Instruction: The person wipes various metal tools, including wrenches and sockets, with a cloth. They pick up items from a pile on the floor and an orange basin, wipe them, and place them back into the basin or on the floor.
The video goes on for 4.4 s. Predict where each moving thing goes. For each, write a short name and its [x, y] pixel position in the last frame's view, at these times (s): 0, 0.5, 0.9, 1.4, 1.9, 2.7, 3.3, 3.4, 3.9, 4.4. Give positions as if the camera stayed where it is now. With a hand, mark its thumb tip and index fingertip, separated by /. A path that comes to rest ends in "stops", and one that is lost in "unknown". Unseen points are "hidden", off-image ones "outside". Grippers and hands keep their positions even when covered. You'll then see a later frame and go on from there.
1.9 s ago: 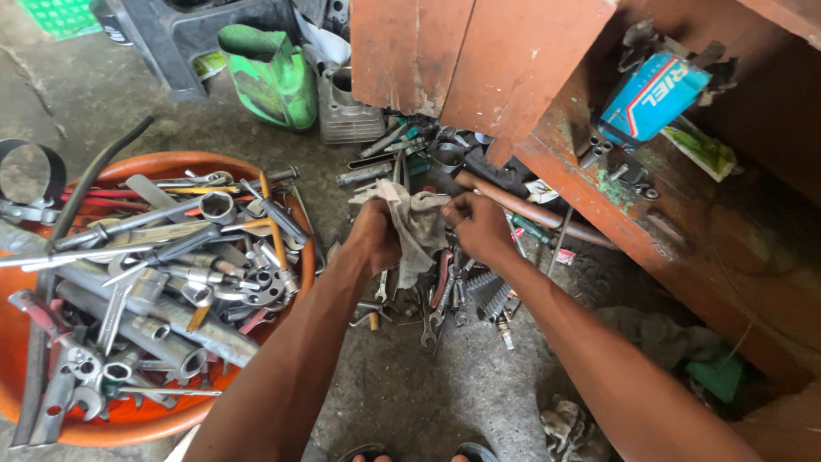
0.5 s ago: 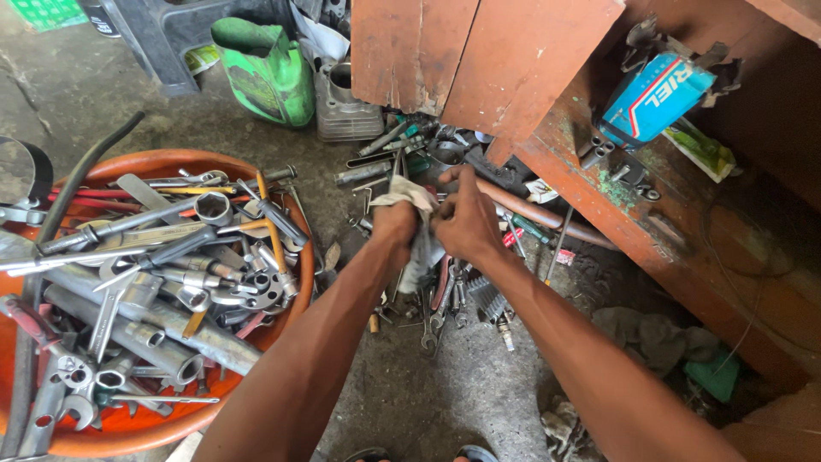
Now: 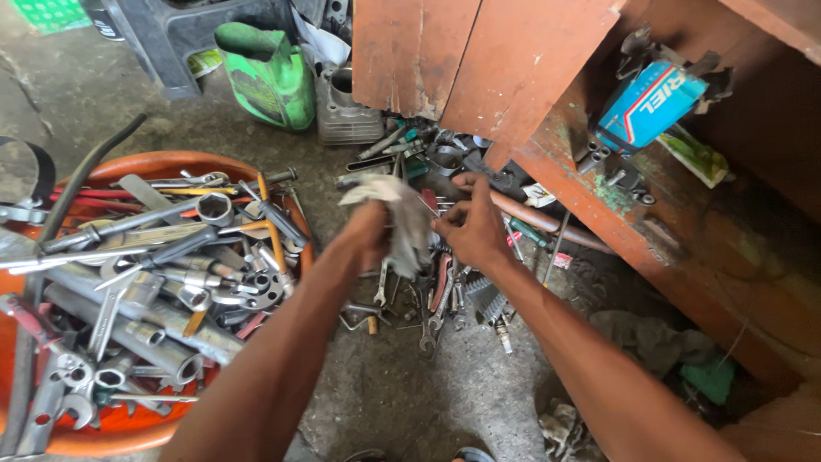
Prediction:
dirty white cloth: [402, 218] [386, 234] [408, 227] [372, 193] [367, 209] [410, 212] [383, 218] [366, 210] [400, 220] [394, 197]
small metal socket: [443, 213] [398, 215] [283, 284] hidden hidden hidden hidden hidden hidden hidden
small silver open-ended wrench: [381, 284] [381, 284] [381, 284] [381, 284] [390, 270] [400, 237] [409, 206] [423, 203] [414, 230] [431, 226]
left hand: [391, 195]/[412, 201] [375, 209]/[398, 208] [372, 214]/[395, 214] [335, 172]/[368, 173] [342, 188]/[367, 191] [415, 199]/[429, 208] [357, 194]/[371, 198] [359, 188]/[377, 194] [389, 206]/[393, 212] [401, 208]/[411, 190]
right hand: [436, 224]/[460, 183] [397, 227]/[396, 212] [281, 270]/[275, 265] [424, 219]/[433, 212] [384, 298]/[407, 285] [426, 210]/[430, 214] [428, 226]/[438, 232] [438, 223]/[446, 231] [419, 240]/[432, 241] [448, 234]/[447, 248]

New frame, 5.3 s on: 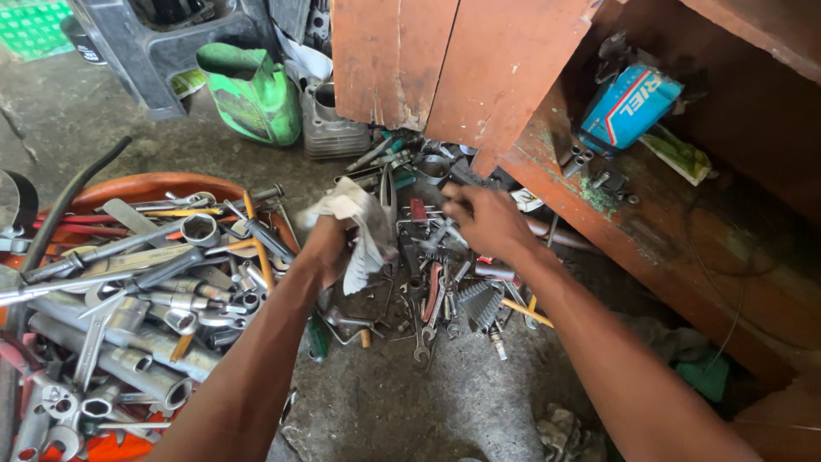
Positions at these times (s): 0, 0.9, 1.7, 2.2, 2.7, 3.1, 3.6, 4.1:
dirty white cloth: [361, 225] [389, 231] [383, 231] [372, 247] [351, 242] [347, 223] [329, 223] [372, 230]
small silver open-ended wrench: hidden [417, 244] [396, 234] [384, 207] hidden hidden hidden hidden
left hand: [354, 200]/[375, 210] [388, 233]/[387, 225] [380, 232]/[378, 216] [366, 226]/[386, 226] [338, 210]/[358, 217] [327, 208]/[348, 204] [297, 192]/[324, 194] [348, 203]/[373, 201]
right hand: [447, 207]/[452, 199] [428, 235]/[453, 233] [414, 247]/[416, 260] [409, 217]/[406, 217] [377, 215]/[387, 217] [391, 290]/[396, 279] [389, 291]/[382, 284] [446, 223]/[451, 225]

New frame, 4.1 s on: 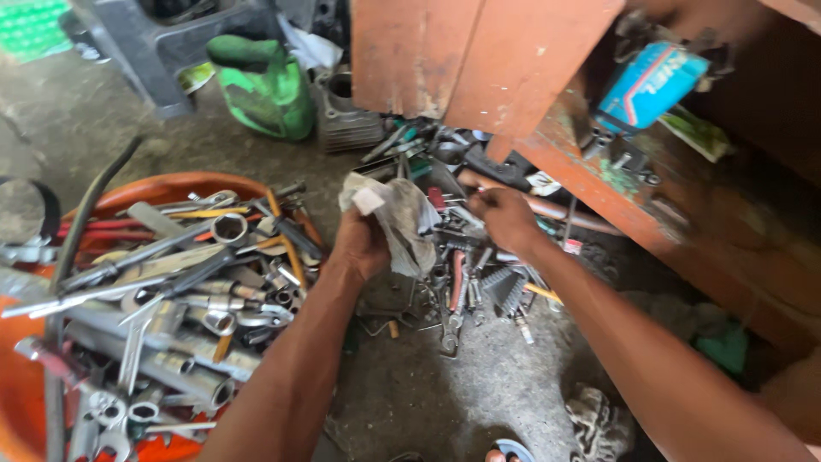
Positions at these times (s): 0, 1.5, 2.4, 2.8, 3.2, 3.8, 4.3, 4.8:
dirty white cloth: [398, 218] [400, 212] [405, 207] [411, 208] [407, 206] [396, 198] [387, 207] [440, 263]
thin dark metal tool: [464, 213] [430, 211] [435, 200] [446, 199] [438, 193] [472, 173] [420, 169] [324, 234]
left hand: [372, 192]/[397, 189] [383, 197]/[399, 186] [397, 201]/[401, 184] [401, 194]/[416, 188] [388, 199]/[402, 185] [389, 197]/[393, 180] [330, 176]/[385, 174] [414, 205]/[436, 206]
right hand: [471, 206]/[475, 208] [418, 216]/[425, 219] [422, 220]/[421, 197] [433, 210]/[434, 197] [432, 205]/[430, 191] [461, 181]/[458, 173] [435, 172]/[432, 172] [320, 223]/[331, 226]

